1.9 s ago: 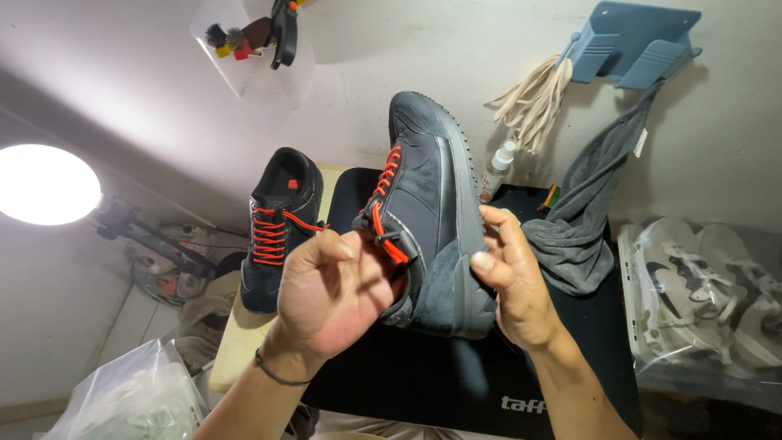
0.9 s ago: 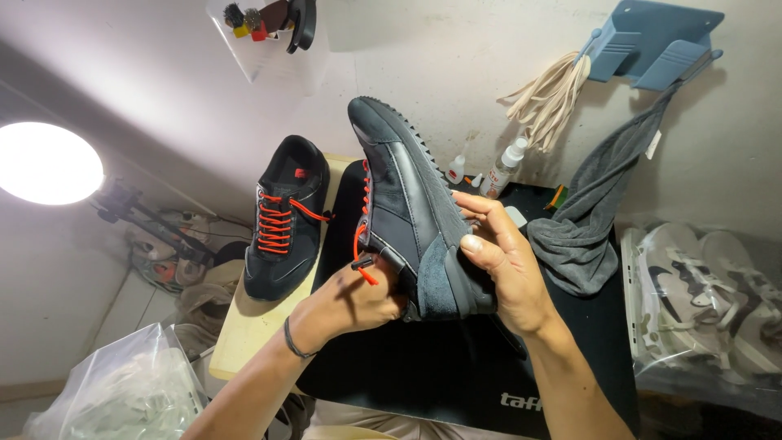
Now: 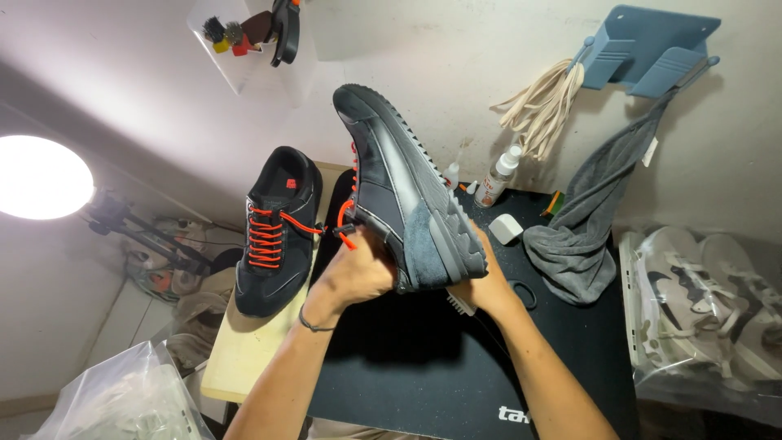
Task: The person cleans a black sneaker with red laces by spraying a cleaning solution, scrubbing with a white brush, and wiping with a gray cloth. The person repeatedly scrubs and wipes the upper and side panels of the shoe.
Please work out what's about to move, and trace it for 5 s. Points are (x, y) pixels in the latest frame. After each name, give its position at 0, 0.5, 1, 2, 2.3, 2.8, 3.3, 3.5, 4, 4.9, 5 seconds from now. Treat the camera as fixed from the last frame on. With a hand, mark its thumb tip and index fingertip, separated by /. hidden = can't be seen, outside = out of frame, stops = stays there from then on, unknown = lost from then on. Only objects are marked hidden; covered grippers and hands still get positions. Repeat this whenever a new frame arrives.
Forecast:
black sneaker with red laces: (403, 196) (416, 199) (409, 197) (406, 221) (403, 224) (410, 234) (409, 229) (412, 228) (405, 225) (412, 227) (418, 231)
dark green spray bottle with white nozzle: hidden (535, 271) (617, 302) (561, 333) (576, 335) (522, 340) (493, 311) (492, 309) (487, 317) (514, 329) (516, 333)
left hand: (383, 229)/(409, 232) (400, 272)/(393, 268) (404, 278)/(380, 268) (414, 289)/(404, 292) (407, 300)/(383, 296) (409, 309)/(387, 304) (430, 304)/(422, 289) (432, 300)/(426, 288) (417, 291)/(405, 297) (422, 273)/(416, 282) (432, 270)/(425, 274)
right hand: (437, 260)/(436, 228) (518, 277)/(529, 254) (610, 299)/(619, 284) (591, 335)/(571, 268) (600, 324)/(593, 273) (497, 344)/(520, 300) (470, 311)/(485, 273) (471, 308)/(485, 270) (470, 317)/(486, 282) (488, 317)/(510, 299) (489, 319)/(512, 303)

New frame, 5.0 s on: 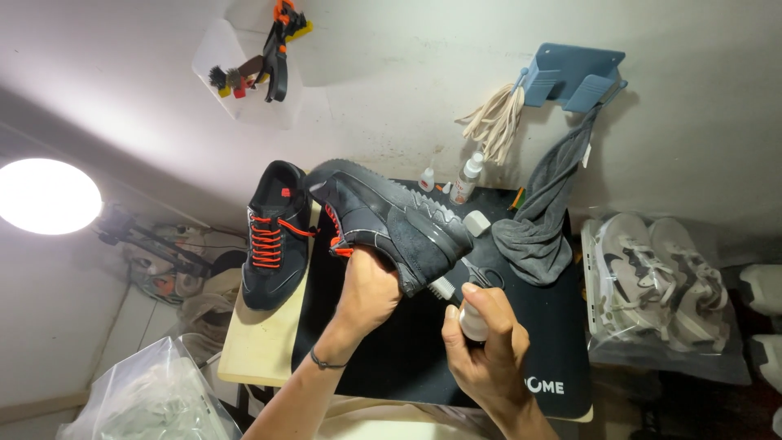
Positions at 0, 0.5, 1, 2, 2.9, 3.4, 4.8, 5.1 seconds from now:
black sneaker with red laces: (389, 225) (398, 219) (378, 230) (375, 243) (379, 290) (371, 283) (411, 252) (415, 251)
dark green spray bottle with white nozzle: (474, 318) (472, 301) (445, 297) (445, 294) (425, 243) (414, 244) hidden hidden
gray cloth: (541, 218) (541, 218) (541, 218) (541, 218) (541, 218) (512, 222) (463, 245) (475, 243)
left hand: (404, 261)/(397, 266) (405, 226)/(400, 201) (387, 239)/(386, 222) (404, 274)/(402, 253) (373, 335)/(374, 310) (361, 339)/(359, 325) (403, 336)/(389, 340) (412, 337)/(398, 333)
right hand: (450, 306)/(467, 290) (445, 292)/(469, 271) (421, 293)/(441, 267) (420, 294)/(444, 258) (410, 256)/(425, 218) (494, 255)/(492, 243) (441, 241)/(444, 221) (457, 248)/(444, 235)

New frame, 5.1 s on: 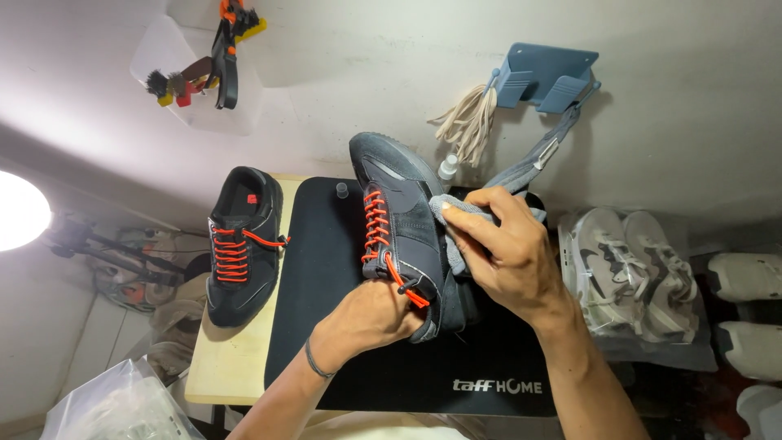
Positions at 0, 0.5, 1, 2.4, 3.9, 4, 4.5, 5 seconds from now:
black sneaker with red laces: (407, 235) (401, 219) (398, 213) (351, 221) (343, 243) (341, 241) (348, 233) (330, 232)
gray cloth: (483, 214) (509, 235) (539, 245) (478, 172) (452, 186) (456, 183) (465, 178) (519, 220)
left hand: (407, 322)/(392, 319) (402, 303)/(391, 308) (401, 273)/(399, 275) (359, 211)/(374, 178) (299, 183)/(358, 178) (312, 198)/(358, 187) (321, 204)/(362, 195) (308, 236)/(335, 210)
right hand: (455, 226)/(442, 212) (482, 253)/(461, 244) (502, 282)/(485, 270) (403, 208)/(383, 192) (418, 206)/(381, 213) (406, 220)/(370, 224) (403, 219)/(373, 227) (558, 185)/(539, 199)

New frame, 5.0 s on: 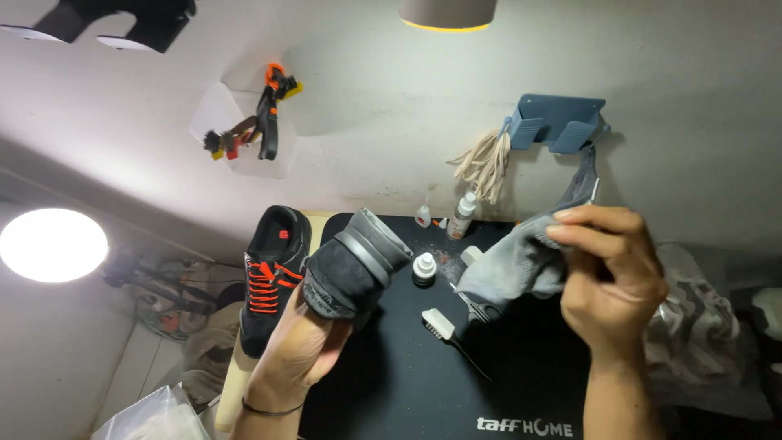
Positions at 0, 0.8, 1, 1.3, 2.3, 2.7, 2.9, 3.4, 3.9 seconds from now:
black sneaker with red laces: (354, 263) (386, 301) (387, 299) (385, 286) (383, 271) (377, 262) (381, 266) (376, 267) (375, 270)
gray cloth: (525, 254) (519, 216) stops
white brush with black handle: (452, 339) (452, 339) (445, 325) (446, 311) (380, 301) (376, 312) (392, 337) (367, 304) (385, 290)
left hand: (335, 266)/(359, 243) (390, 347)/(391, 306) (379, 357)/(389, 318) (373, 339)/(380, 316) (377, 325)/(377, 337) (385, 306)/(389, 315) (380, 321)/(367, 333) (386, 313)/(381, 322) (385, 326)/(371, 341)
right hand: (562, 222)/(544, 234) (471, 320)/(473, 317) (453, 346)/(466, 335) (470, 325)/(470, 326) (434, 326)/(437, 312) (420, 339)/(426, 325) (431, 368)/(438, 355) (419, 335)/(424, 319) (442, 326)/(445, 312)

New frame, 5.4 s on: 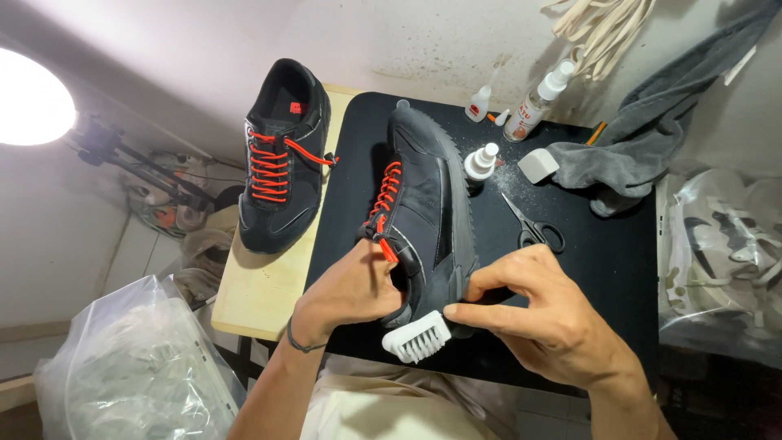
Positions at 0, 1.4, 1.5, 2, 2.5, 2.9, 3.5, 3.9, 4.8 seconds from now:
black sneaker with red laces: (425, 220) (430, 242) (434, 239) (433, 238) (431, 240) (424, 246) (419, 238) (425, 231) (429, 239)
white brush with black handle: (437, 325) (422, 328) (439, 306) (425, 337) (464, 305) (493, 249) (483, 248) (455, 280) (495, 248)
right hand: (492, 307)/(452, 309) (466, 306)/(440, 304) (474, 291)/(451, 288) (471, 315)/(441, 316) (486, 292)/(478, 280) (507, 252)/(503, 238) (500, 247)/(494, 233) (480, 264)/(464, 264) (511, 249)/(507, 234)

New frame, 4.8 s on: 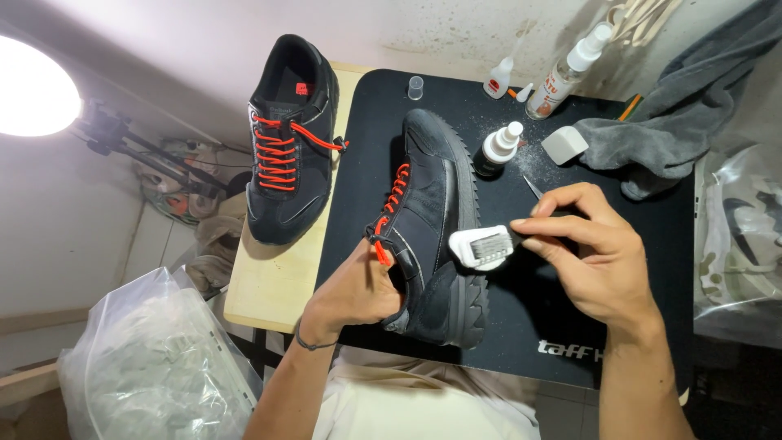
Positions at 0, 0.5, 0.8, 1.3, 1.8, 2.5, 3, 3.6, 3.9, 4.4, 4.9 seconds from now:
black sneaker with red laces: (434, 230) (430, 220) (421, 221) (418, 224) (424, 238) (425, 243) (429, 252) (431, 294) (440, 298) (399, 294) (387, 287)
dark green spray bottle with white nozzle: (499, 148) (499, 148) (499, 148) (499, 148) (499, 148) (499, 148) (499, 148) (499, 148) (499, 148) (499, 148) (506, 165)
white brush with black handle: (503, 241) (471, 263) (438, 329) (465, 286) (473, 248) (449, 310) (465, 283) (585, 273) (614, 244) (607, 187) (540, 141)
left hand: (381, 275)/(367, 274) (386, 286)/(373, 272) (395, 279)/(385, 271) (417, 284)/(382, 261) (422, 296)/(449, 231) (411, 300)/(418, 284) (422, 328)/(434, 283) (394, 327)/(412, 302) (397, 332)/(415, 306) (352, 327)/(366, 288) (346, 315)/(356, 268)
right hand: (521, 241)/(516, 226) (500, 255)/(485, 251) (489, 304)/(454, 307) (490, 267)/(475, 257) (494, 241)/(483, 234) (472, 290)/(459, 281) (481, 267)/(471, 257) (571, 274)/(575, 252) (605, 265)/(608, 235) (546, 214)/(555, 201) (478, 180)/(509, 186)

